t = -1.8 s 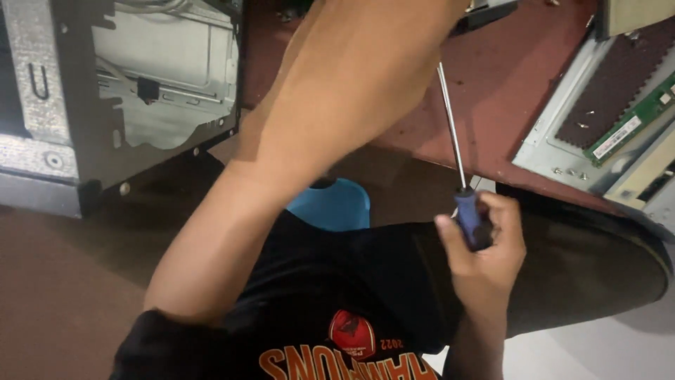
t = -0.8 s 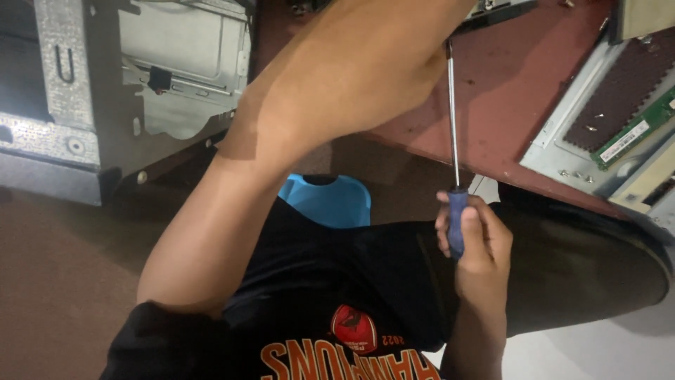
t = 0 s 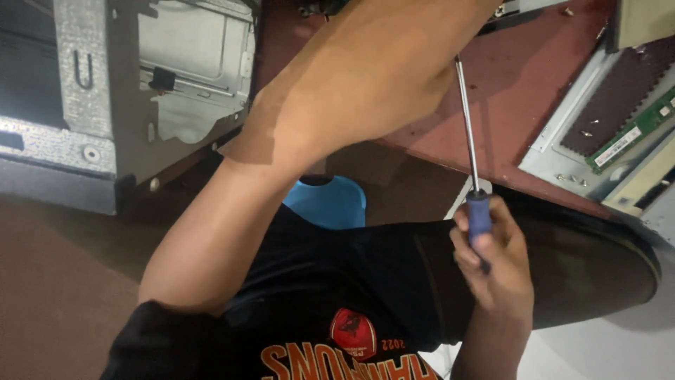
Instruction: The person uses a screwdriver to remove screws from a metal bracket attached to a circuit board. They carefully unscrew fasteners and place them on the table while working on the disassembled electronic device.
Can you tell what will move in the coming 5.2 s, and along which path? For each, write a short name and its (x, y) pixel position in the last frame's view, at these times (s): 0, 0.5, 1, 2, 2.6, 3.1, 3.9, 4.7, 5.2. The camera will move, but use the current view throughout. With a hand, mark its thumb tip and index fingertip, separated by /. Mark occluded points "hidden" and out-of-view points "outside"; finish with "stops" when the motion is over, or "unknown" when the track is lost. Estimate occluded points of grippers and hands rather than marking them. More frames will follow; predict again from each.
left hand: (407, 44)/outside (413, 30)/outside (408, 32)/outside (413, 32)/outside (433, 29)/outside (399, 39)/outside (421, 29)/outside (411, 29)/outside (428, 27)/outside
right hand: (481, 240)/(475, 216) (451, 232)/(469, 227) (448, 230)/(468, 223) (476, 220)/(467, 224) (486, 220)/(470, 214) (466, 229)/(476, 212) (486, 225)/(461, 229) (470, 230)/(491, 220) (481, 230)/(496, 221)

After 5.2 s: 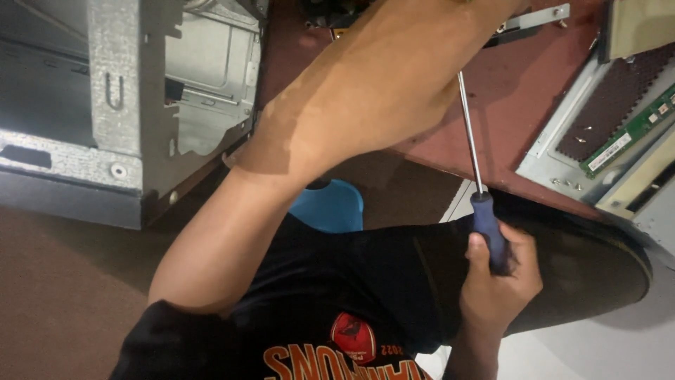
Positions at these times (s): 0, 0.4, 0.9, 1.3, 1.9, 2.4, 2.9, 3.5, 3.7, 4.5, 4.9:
blue-handled screwdriver: (479, 189) (473, 190) (468, 190) (464, 193) (464, 197) (461, 194) (470, 195) (466, 192) (466, 193) (455, 196) (455, 193)
power supply circuit board with metal bracket: (422, 4) (423, 5) (422, 4) (420, 1) outside outside outside outside outside outside outside
left hand: (428, 40)/outside (410, 44)/outside (423, 44)/outside (406, 53)/outside (406, 67)/outside (400, 66)/outside (405, 70)/(544, 4) (411, 70)/(544, 6) (410, 65)/(537, 6) (410, 71)/(530, 17) (408, 75)/(529, 18)
right hand: (478, 235)/(493, 226) (460, 233)/(483, 228) (480, 231)/(473, 231) (444, 228)/(470, 219) (450, 239)/(469, 232) (474, 244)/(466, 228) (484, 232)/(462, 232) (462, 231)/(458, 214) (472, 235)/(443, 218) (465, 227)/(442, 246) (467, 226)/(448, 252)

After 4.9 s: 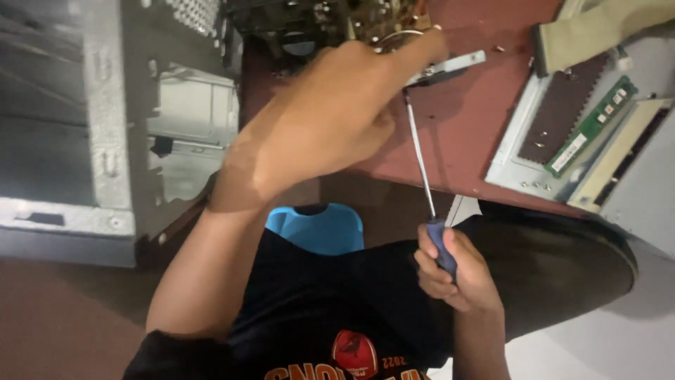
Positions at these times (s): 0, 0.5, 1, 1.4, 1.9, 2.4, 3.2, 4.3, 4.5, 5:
blue-handled screwdriver: (430, 203) (617, 265) (600, 248) (511, 240) (470, 235) (466, 236) (472, 235) (464, 198) (465, 196) (457, 190)
power supply circuit board with metal bracket: (353, 25) (366, 43) stops
small silver screw: hidden hidden hidden hidden (461, 168) (446, 169) (453, 162) (435, 94) (438, 91) (431, 90)
left hand: (361, 108)/(449, 54) (476, 141)/(503, 137) (502, 115)/(505, 116) (471, 174)/(478, 166) (456, 170)/(467, 162) (448, 170)/(456, 158) (454, 165)/(456, 135) (438, 129)/(415, 144) (437, 128)/(421, 141) (460, 170)/(460, 169)
right hand: (445, 232)/(432, 258) (561, 307)/(537, 299) (542, 294)/(524, 284) (486, 274)/(482, 274) (465, 271)/(465, 271) (464, 273)/(460, 268) (470, 272)/(469, 258) (465, 244)/(470, 245) (464, 242)/(467, 242) (454, 232)/(466, 220)

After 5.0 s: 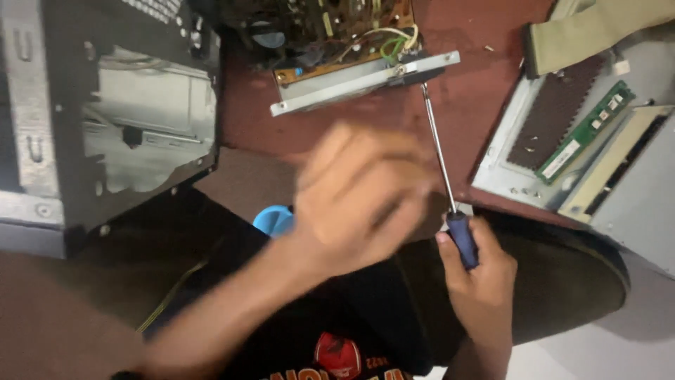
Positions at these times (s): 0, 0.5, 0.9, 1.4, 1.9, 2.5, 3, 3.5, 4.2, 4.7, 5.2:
blue-handled screwdriver: (448, 190) (464, 180) (464, 187) (446, 191) (437, 202) (430, 201) (429, 203) (428, 200) (428, 203) (436, 202) (434, 202)
left hand: (427, 163)/(430, 162) (481, 47)/(441, 45) (494, 47)/(429, 68) (494, 44)/(444, 64) (495, 61)/(415, 79) (497, 59)/(420, 76) (497, 62)/(424, 82) (493, 59)/(421, 81) (501, 60)/(420, 81) stops
right hand: (443, 233)/(456, 222) (460, 218)/(471, 214) (458, 223)/(480, 224) (433, 239)/(443, 233) (430, 238)/(430, 234) (433, 237)/(416, 235) (433, 234)/(410, 237) (431, 238)/(411, 228) (410, 255)/(422, 247) (417, 247)/(431, 247) (420, 245)/(439, 249)

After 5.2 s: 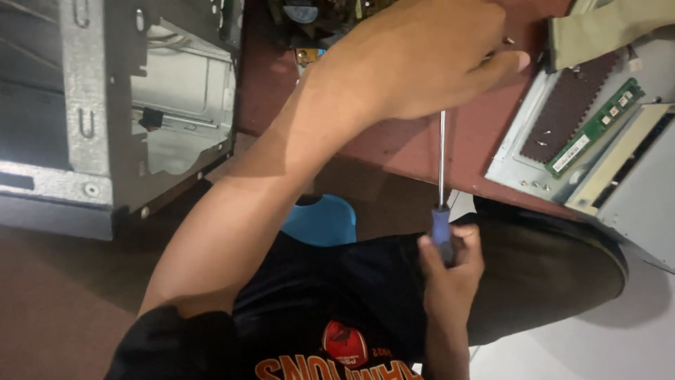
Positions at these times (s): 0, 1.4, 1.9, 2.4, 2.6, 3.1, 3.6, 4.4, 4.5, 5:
left hand: (523, 55)/(444, 73) (524, 59)/(443, 75) (522, 67)/(445, 73) (523, 68)/(447, 75) (519, 73)/(444, 77) stops
right hand: (426, 238)/(445, 242) (448, 246)/(451, 237) (446, 249)/(425, 238) (422, 238)/(421, 235) (427, 232)/(427, 233) (423, 240)/(430, 244) (418, 238)/(427, 241) (434, 235)/(422, 239) (444, 232)/(412, 236) (439, 245)/(424, 236)

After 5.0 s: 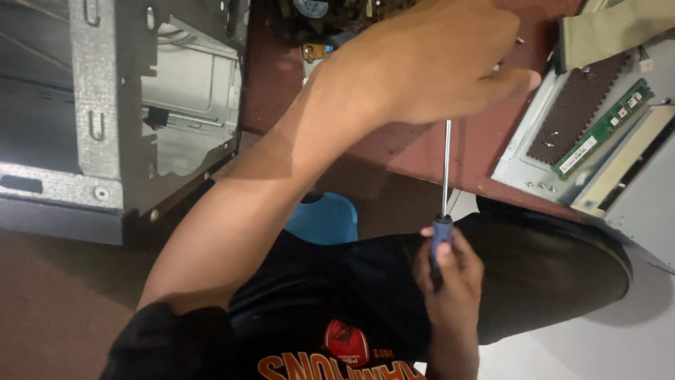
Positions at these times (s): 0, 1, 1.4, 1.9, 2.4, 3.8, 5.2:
blue-handled screwdriver: (444, 205) (439, 203) (445, 206) (442, 205) (433, 209) (485, 116) (497, 117)
power supply circuit board with metal bracket: (378, 12) (376, 10) (383, 7) (390, 4) outside outside outside
left hand: (532, 75)/(453, 79) (531, 71)/(451, 79) (520, 86)/(473, 72) (520, 87)/(466, 85) (522, 105)/(477, 90) (218, 304)/(226, 272) (216, 301)/(225, 268)
right hand: (443, 246)/(428, 236) (435, 244)/(428, 224) (449, 247)/(426, 225) (435, 243)/(415, 231) (431, 243)/(407, 243) (485, 178)/(512, 126) (494, 171)/(518, 136)

